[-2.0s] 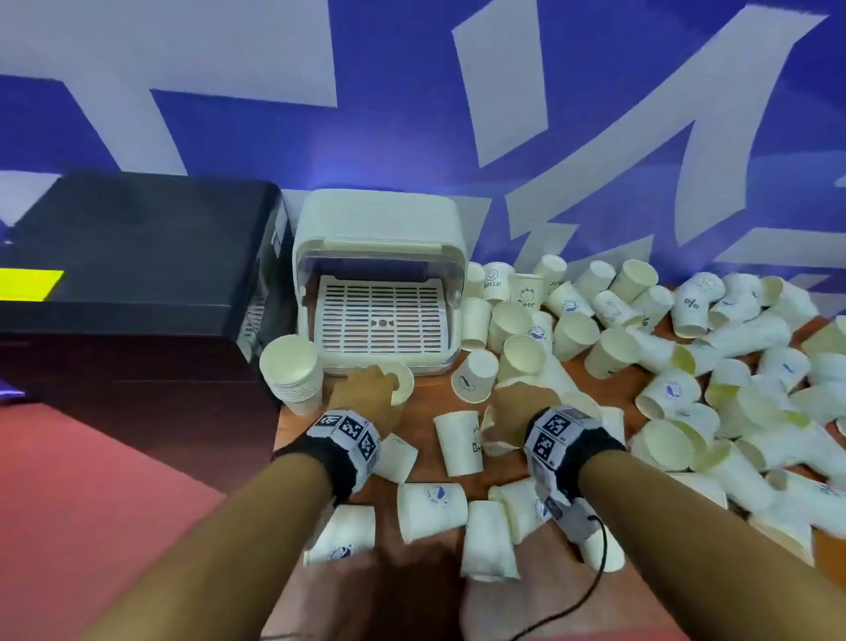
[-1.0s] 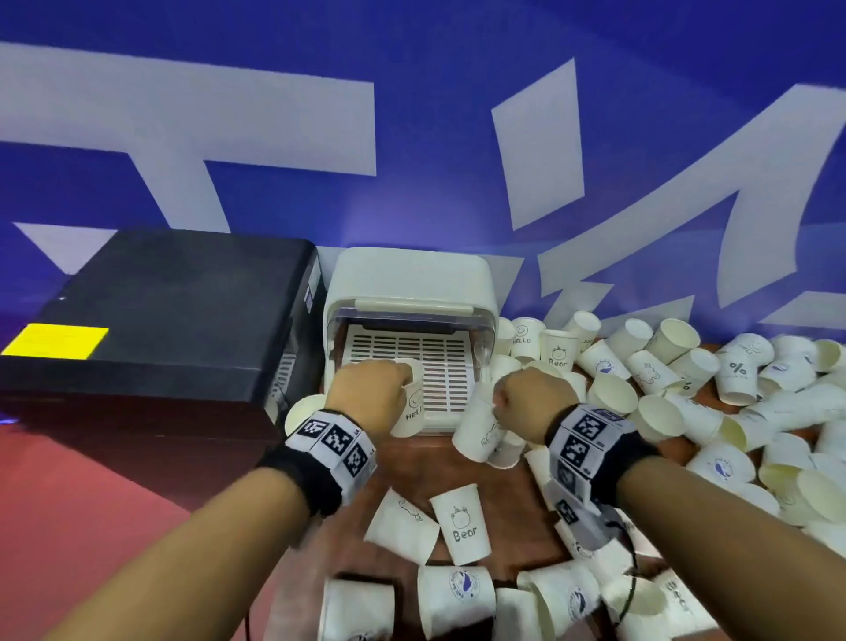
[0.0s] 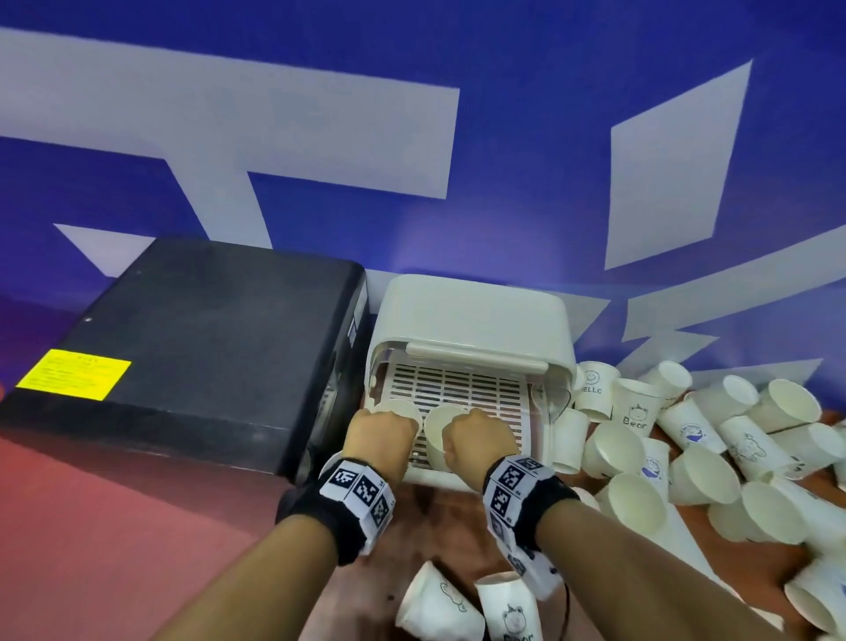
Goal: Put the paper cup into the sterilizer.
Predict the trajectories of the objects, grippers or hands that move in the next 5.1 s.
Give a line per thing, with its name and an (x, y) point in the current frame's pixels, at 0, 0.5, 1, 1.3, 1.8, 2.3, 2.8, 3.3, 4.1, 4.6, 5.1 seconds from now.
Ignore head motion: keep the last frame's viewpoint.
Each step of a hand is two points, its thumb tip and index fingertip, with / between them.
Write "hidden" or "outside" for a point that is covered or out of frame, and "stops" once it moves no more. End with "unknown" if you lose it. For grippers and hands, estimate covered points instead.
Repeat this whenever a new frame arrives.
white paper cup with Hello print: (398, 415) (399, 431) (401, 448) (401, 448) (401, 448) (401, 448) (401, 448) (401, 448) hidden hidden hidden
white paper cup with black print: (440, 431) (450, 443) (450, 457) (450, 457) (450, 457) (450, 457) (450, 457) (450, 457) hidden hidden hidden
white paper cup with line drawing: (439, 607) (439, 607) (439, 607) (445, 603) (460, 597) (434, 507) (401, 410) (404, 404) (396, 422) stops
white paper cup with Bear print: (509, 608) (509, 608) (509, 608) (511, 617) (511, 601) (509, 502) (472, 434) (461, 416) (454, 443) stops
left hand: (392, 435)/(401, 430) (428, 440)/(427, 419) (447, 537)/(444, 527) (425, 569)/(421, 558) (425, 600)/(431, 588) (437, 495)/(459, 474) (398, 437)/(416, 423) (403, 423)/(418, 416) (436, 474)/(443, 450) (460, 601)/(458, 570) outside
right hand: (455, 443)/(457, 440) (470, 452)/(464, 440) (517, 550)/(508, 538) (515, 596)/(489, 562) (525, 587)/(515, 569) (542, 487)/(525, 477) (498, 446)/(488, 440) (476, 439)/(471, 437) (505, 478)/(500, 481) (571, 602)/(563, 594) outside

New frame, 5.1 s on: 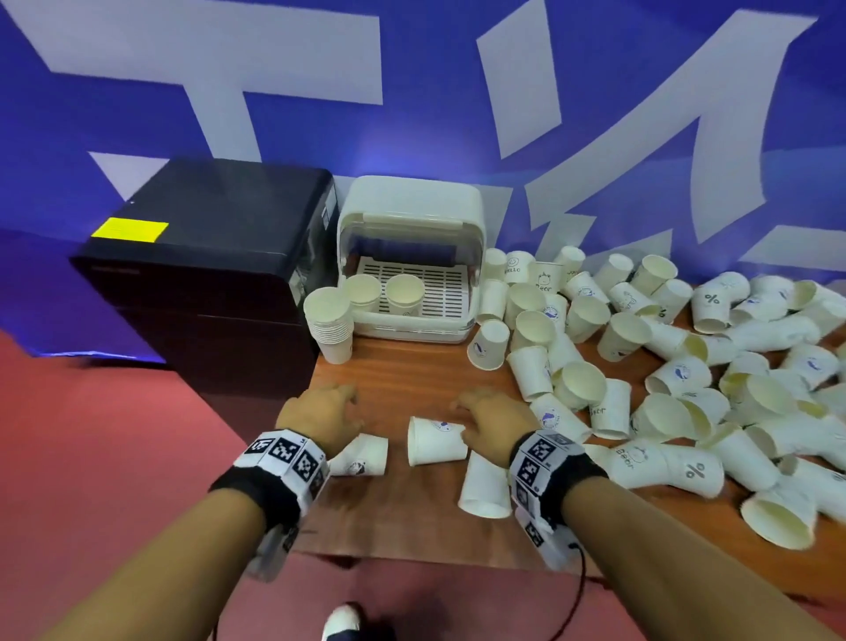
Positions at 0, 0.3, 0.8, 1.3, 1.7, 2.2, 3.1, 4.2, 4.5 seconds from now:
white paper cup with blue logo: (361, 456) (359, 453) (369, 454) (367, 353) (358, 295) (363, 258) (365, 283) stops
white paper cup with blue logo: (436, 441) (428, 441) (429, 441) (435, 382) (428, 318) (414, 264) (399, 295) stops
left hand: (363, 417)/(358, 396) (338, 429)/(323, 423) (344, 436)/(340, 428) (352, 344)/(364, 334) (338, 284)/(356, 278) (365, 256)/(374, 253) (366, 286)/(374, 276) (491, 331)/(497, 307) (508, 342)/(517, 313)
right hand: (467, 431)/(450, 405) (435, 450)/(412, 414) (430, 449)/(413, 425) (441, 366)/(438, 357) (430, 311)/(429, 307) (417, 265)/(418, 269) (400, 299)/(394, 290) (535, 326)/(533, 307) (530, 338)/(528, 327)

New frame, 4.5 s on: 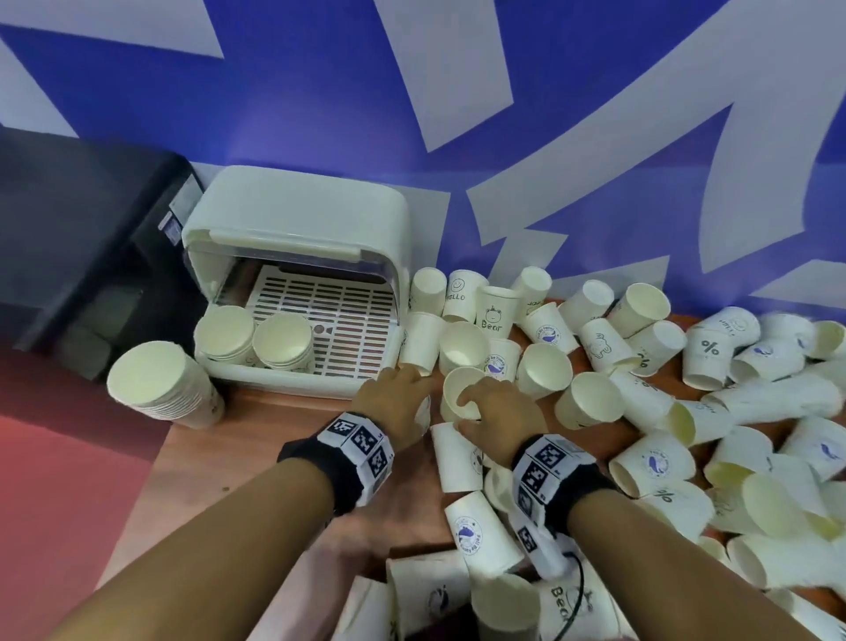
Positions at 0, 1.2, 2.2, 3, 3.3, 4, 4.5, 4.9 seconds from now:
white paper cup with blue logo: (422, 414) (315, 380) (192, 303) (223, 324) stops
white paper cup: (461, 393) (407, 355) (273, 313) (277, 335) stops
left hand: (422, 422)/(442, 375) (318, 419)/(313, 338) (198, 343)/(185, 278) (223, 350)/(214, 277) (223, 326)/(226, 269) (404, 435)/(413, 389) (491, 431)/(456, 400) (482, 440)/(455, 406)
right hand: (455, 416)/(457, 393) (416, 369)/(413, 359) (254, 324)/(269, 325) (263, 341)/(267, 327) (292, 343)/(285, 324) (482, 427)/(485, 402) (509, 434)/(536, 429) (512, 438)/(531, 434)

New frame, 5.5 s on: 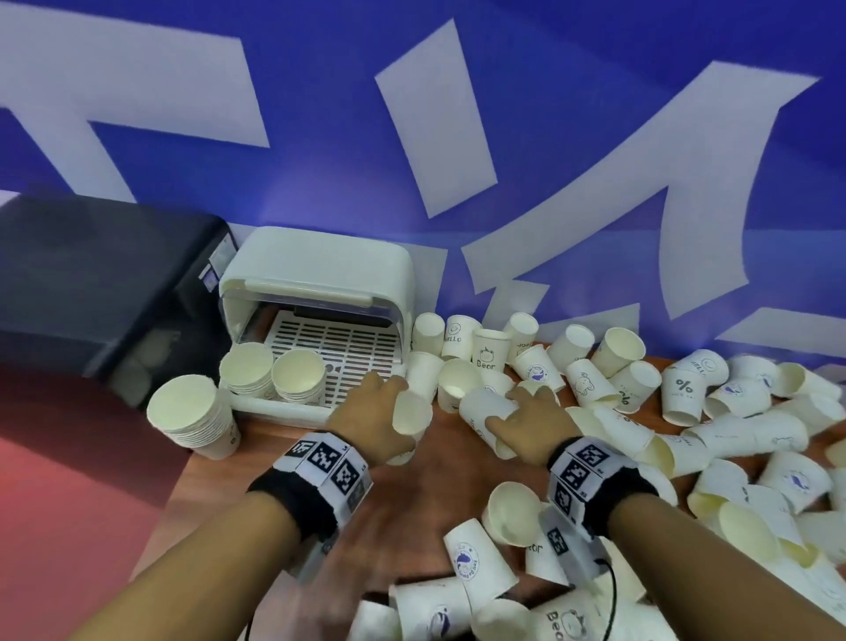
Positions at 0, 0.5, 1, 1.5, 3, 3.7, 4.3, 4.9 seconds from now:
white paper cup: (408, 423) (292, 375) (221, 343) (216, 339) (247, 362) stops
white paper cup: (488, 419) (373, 389) (310, 368) (296, 357) (299, 372) stops
left hand: (419, 442)/(404, 385) (309, 399)/(295, 344) (234, 371)/(228, 308) (232, 356)/(222, 303) (251, 360)/(251, 323) (441, 397)/(444, 375) (466, 399)/(466, 391) (464, 387)/(470, 378)
right hand: (486, 419)/(506, 397) (360, 420)/(392, 363) (291, 386)/(324, 325) (277, 377)/(307, 316) (311, 372)/(331, 342) (494, 409)/(496, 394) (531, 409)/(527, 401) (543, 391)/(545, 390)

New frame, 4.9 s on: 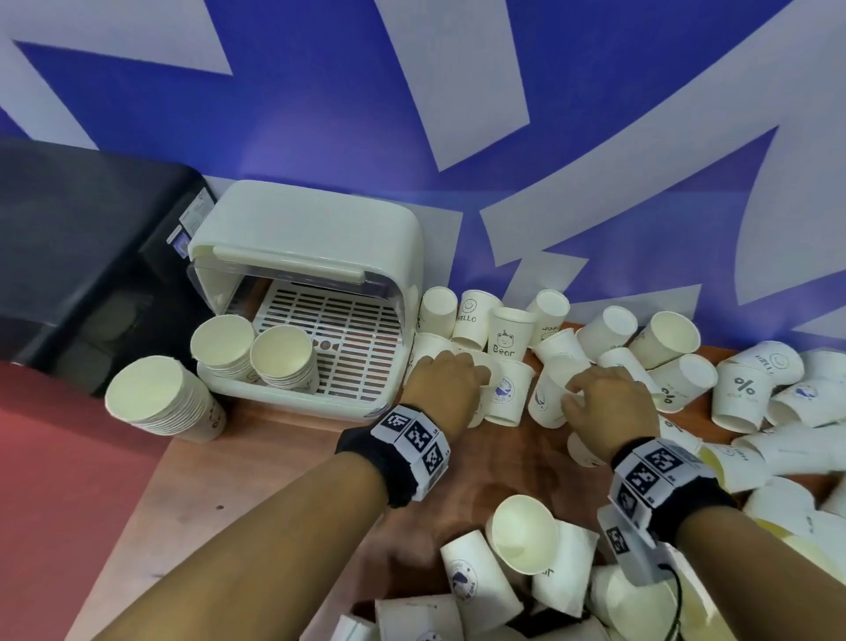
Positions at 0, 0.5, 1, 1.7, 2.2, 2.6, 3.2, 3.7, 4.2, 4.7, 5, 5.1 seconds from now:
white paper cup: (482, 386) (428, 379) (224, 317) (213, 309) (237, 345) (226, 336) stops
white paper cup with blue logo: (555, 391) (497, 383) (346, 377) (264, 327) (273, 350) (280, 347) stops
dented white paper cup: hidden outside outside outside outside outside outside outside outside (273, 547) (233, 488) (229, 445)
white paper cup with blue logo: (419, 620) (419, 620) (419, 620) (419, 620) (419, 620) (419, 620) (419, 620) (404, 627) (401, 612) (376, 525) (347, 480) (346, 452)
left hand: (473, 382)/(482, 370) (418, 371)/(430, 357) (177, 328)/(203, 312) (171, 318)/(192, 312) (191, 334)/(210, 309) (240, 387)/(263, 362) (324, 573)/(334, 528) outside outside/(322, 634) (213, 631)/(223, 531) (163, 558)/(178, 450) (172, 512)/(178, 406)
right hand: (570, 391)/(572, 387) (514, 377)/(515, 373) (345, 368)/(345, 361) (245, 331)/(256, 336) (248, 347)/(257, 328) (326, 410)/(330, 407) (439, 585)/(429, 566) outside/(398, 615) outside/(377, 585) (353, 617)/(352, 494) (317, 556)/(319, 452) (300, 516)/(319, 421)

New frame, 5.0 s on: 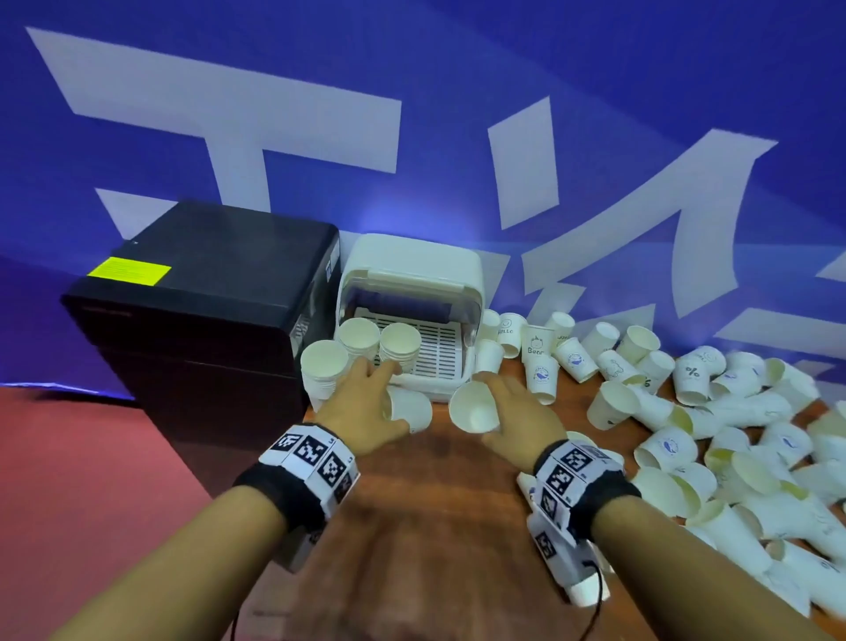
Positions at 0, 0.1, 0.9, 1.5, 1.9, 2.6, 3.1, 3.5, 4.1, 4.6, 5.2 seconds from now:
dented white paper cup: (408, 410) (403, 383) (362, 315) (367, 318) (368, 327) (359, 332) (359, 332) (359, 332) (359, 332) (359, 332) hidden
white paper cup with blue logo: (475, 407) (471, 390) (431, 332) (406, 332) (401, 338) (399, 339) (399, 339) (399, 339) (399, 339) (399, 339) hidden
white paper cup with blue logo: (554, 490) (554, 490) (554, 490) (554, 490) (554, 490) (554, 490) (554, 490) (566, 502) (570, 490) (517, 404) (401, 327)
white paper cup with Bear print: (579, 456) (579, 456) (579, 456) (579, 456) (579, 456) (579, 456) (579, 456) (580, 454) (584, 441) (567, 398) (470, 339)
left hand: (407, 422)/(401, 367) (407, 398)/(400, 342) (381, 320)/(362, 275) (377, 325)/(374, 285) (375, 335)/(374, 290) (428, 359)/(436, 330) (509, 412)/(510, 387) (551, 498)/(567, 471) (563, 498)/(555, 461) (527, 421)/(501, 378) (405, 347)/(389, 301)
right hand: (483, 431)/(475, 373) (468, 410)/(472, 356) (432, 344)/(435, 301) (413, 341)/(410, 299) (401, 347)/(409, 306) (485, 397)/(488, 376) (591, 437)/(580, 429) (589, 478)/(583, 463) (597, 434)/(589, 431) (578, 383)/(572, 380) (481, 331)/(477, 330)

